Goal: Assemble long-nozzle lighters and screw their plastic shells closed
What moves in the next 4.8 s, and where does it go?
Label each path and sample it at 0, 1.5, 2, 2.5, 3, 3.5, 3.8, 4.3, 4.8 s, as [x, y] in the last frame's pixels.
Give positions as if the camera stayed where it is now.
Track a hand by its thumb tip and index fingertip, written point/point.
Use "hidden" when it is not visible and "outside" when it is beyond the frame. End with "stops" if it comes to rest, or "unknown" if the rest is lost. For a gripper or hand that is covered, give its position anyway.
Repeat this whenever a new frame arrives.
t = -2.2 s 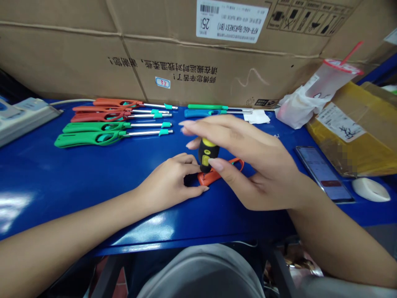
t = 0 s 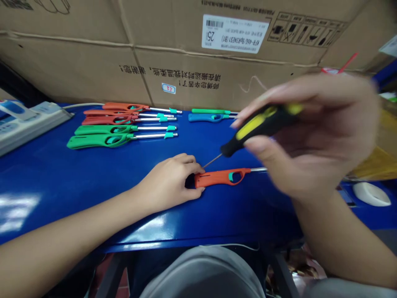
orange long-nozzle lighter: [220, 177] [208, 155] [206, 159] [204, 158] [203, 153] [204, 136] [203, 126] [218, 110] [219, 112]
black and yellow screwdriver: [248, 134] [231, 137] stops
left hand: [198, 186]/[204, 177] [197, 154]/[185, 173] [201, 153]/[184, 179] [202, 155]/[182, 178] [199, 147]/[189, 171] [197, 139]/[192, 140] [192, 128]/[187, 127] [212, 116]/[212, 105] [211, 119]/[211, 108]
right hand: [244, 130]/[252, 96] [243, 154]/[240, 154] [224, 162]/[219, 163] [223, 161]/[219, 164] [220, 155]/[215, 155] [231, 141]/[225, 140] [244, 134]/[238, 135] [234, 142]/[227, 131] [237, 141]/[228, 136]

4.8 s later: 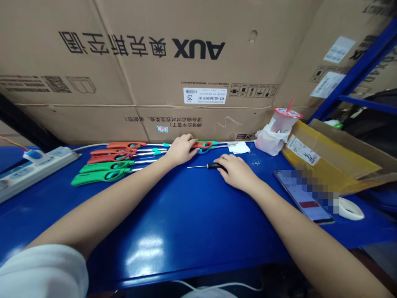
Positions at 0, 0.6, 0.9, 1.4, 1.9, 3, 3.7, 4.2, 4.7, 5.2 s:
green lighter shell half: [100, 176] [100, 176] [79, 183] [166, 206] [186, 204] [187, 190] [192, 184] stops
green lighter shell half: hidden hidden hidden hidden hidden [196, 206] [196, 205] [196, 203] [197, 196] [195, 198]
lighter mechanism with metal nozzle: [146, 170] [146, 170] [145, 170] [202, 215] [221, 197] [198, 202] [200, 201] [200, 200] [199, 192] [198, 193]
teal lighter trigger: hidden hidden hidden hidden hidden [207, 203] [208, 203] [208, 198] [206, 194] [203, 191]
left hand: [198, 150]/[197, 142] [155, 170]/[161, 165] [142, 173]/[143, 171] [182, 217]/[194, 199] [186, 210]/[187, 200] [182, 191]/[185, 186] [189, 216]/[193, 198] [184, 206]/[191, 195] [182, 198]/[188, 198] [181, 202]/[185, 201]
right hand: [220, 168]/[213, 164] [224, 168]/[218, 163] [216, 169]/[212, 156] [206, 183]/[206, 183] [221, 206]/[221, 197] [203, 186]/[200, 189] [214, 205]/[210, 197] [223, 201]/[222, 200] [222, 198]/[222, 201] [225, 197]/[222, 196]

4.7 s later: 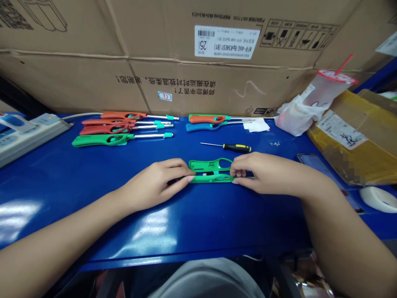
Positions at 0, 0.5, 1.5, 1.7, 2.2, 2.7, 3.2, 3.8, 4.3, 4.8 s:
green lighter shell half: [208, 166] [208, 166] [209, 159] [207, 187] [202, 212] [208, 210] [207, 191] stops
green lighter shell half: [210, 179] [209, 181] [207, 191] [207, 191] [205, 187] [204, 185] [204, 172] [206, 168] stops
lighter mechanism with metal nozzle: [212, 174] [212, 175] [207, 175] [207, 175] [207, 175] [207, 175] [207, 175] [212, 160] [211, 156] [210, 152]
teal lighter trigger: [220, 175] [215, 172] [215, 171] [215, 171] [215, 171] [215, 171] [215, 171] [215, 171] [208, 153] [201, 149]
left hand: [192, 180]/[197, 179] [190, 183]/[195, 182] [188, 168]/[187, 163] [190, 199]/[183, 193] [187, 229]/[183, 216] [197, 203]/[196, 196] [193, 184]/[195, 181] [194, 196]/[196, 184] [186, 167]/[190, 158] [185, 164]/[184, 159]
right hand: [237, 181]/[236, 185] [240, 180]/[236, 179] [232, 162]/[230, 164] [239, 188]/[239, 189] [233, 212]/[234, 213] [227, 202]/[227, 198] [222, 182]/[222, 182] [247, 166]/[243, 165] [240, 156]/[240, 155] [239, 156]/[239, 155]

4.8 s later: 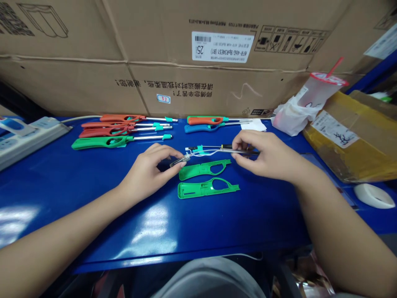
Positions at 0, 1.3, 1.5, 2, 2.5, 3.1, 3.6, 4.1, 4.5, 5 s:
green lighter shell half: [207, 189] [207, 189] [207, 189] [207, 189] [207, 189] [203, 183] [203, 181] stops
lighter mechanism with metal nozzle: [208, 152] [205, 178] [204, 176] [208, 176] [209, 178] [207, 179] [207, 179] [207, 179] [206, 179] [204, 180]
teal lighter trigger: [199, 150] [218, 154] [236, 154] hidden hidden hidden hidden hidden hidden hidden
left hand: [184, 164]/[183, 160] [192, 187]/[194, 177] [192, 187]/[194, 175] [195, 191]/[191, 182] [192, 194]/[189, 184] [190, 191]/[191, 181] [189, 190]/[191, 182] [190, 188]/[192, 182] [190, 188]/[192, 181] [190, 185]/[191, 182]
right hand: [236, 155]/[237, 155] [222, 152]/[219, 155] [239, 153]/[239, 155] [233, 169]/[232, 171] [237, 178]/[235, 180] [240, 181]/[239, 184] [236, 178]/[231, 185] [235, 177]/[239, 187] [229, 180]/[231, 184] [225, 183]/[234, 185]

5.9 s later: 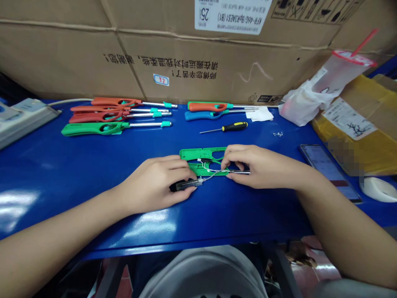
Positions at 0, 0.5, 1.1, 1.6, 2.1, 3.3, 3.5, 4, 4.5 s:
lighter mechanism with metal nozzle: [207, 177] [208, 176] [210, 175] [209, 179] [205, 180] [208, 181] [207, 180] [207, 183] [209, 186]
teal lighter trigger: hidden hidden hidden hidden hidden [239, 154] [223, 161] [235, 171] [237, 176]
left hand: [193, 186]/[196, 183] [195, 184]/[197, 179] [194, 169]/[205, 161] [197, 171]/[203, 167] [197, 172]/[203, 165] [199, 176]/[200, 173] [197, 175]/[200, 173] [199, 176]/[199, 173] [200, 181]/[201, 175]
right hand: [231, 175]/[224, 172] [233, 173]/[227, 170] [237, 169]/[237, 173] [235, 171]/[233, 179] [229, 171]/[224, 173] [242, 160]/[238, 154] [227, 167]/[215, 158] [236, 178]/[233, 172] [238, 184]/[237, 181]

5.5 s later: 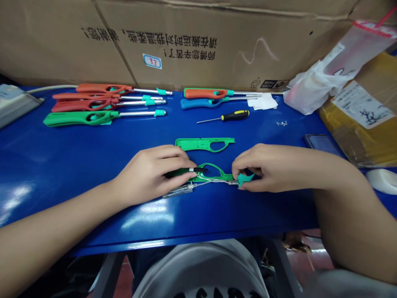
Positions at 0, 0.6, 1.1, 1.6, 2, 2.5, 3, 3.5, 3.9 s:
lighter mechanism with metal nozzle: [206, 182] [207, 190] [200, 190] [199, 190] [199, 190] [199, 190] [199, 189] [202, 189] [202, 187]
teal lighter trigger: [244, 178] [244, 180] [215, 171] [209, 180] [207, 177] [206, 177] [207, 174] [209, 171] [209, 168]
left hand: [194, 175]/[196, 170] [192, 184]/[196, 179] [191, 182]/[195, 177] [192, 183]/[196, 179] [193, 182]/[198, 179] [193, 182]/[198, 179] [193, 181]/[200, 176] [190, 174]/[202, 171] [191, 174]/[200, 170]
right hand: [242, 185]/[242, 189] [241, 189]/[241, 189] [214, 180]/[206, 174] [218, 184]/[203, 183] [215, 183]/[198, 180] [214, 182]/[198, 181] [213, 181]/[201, 171] [214, 177]/[208, 170] [213, 175]/[208, 168]

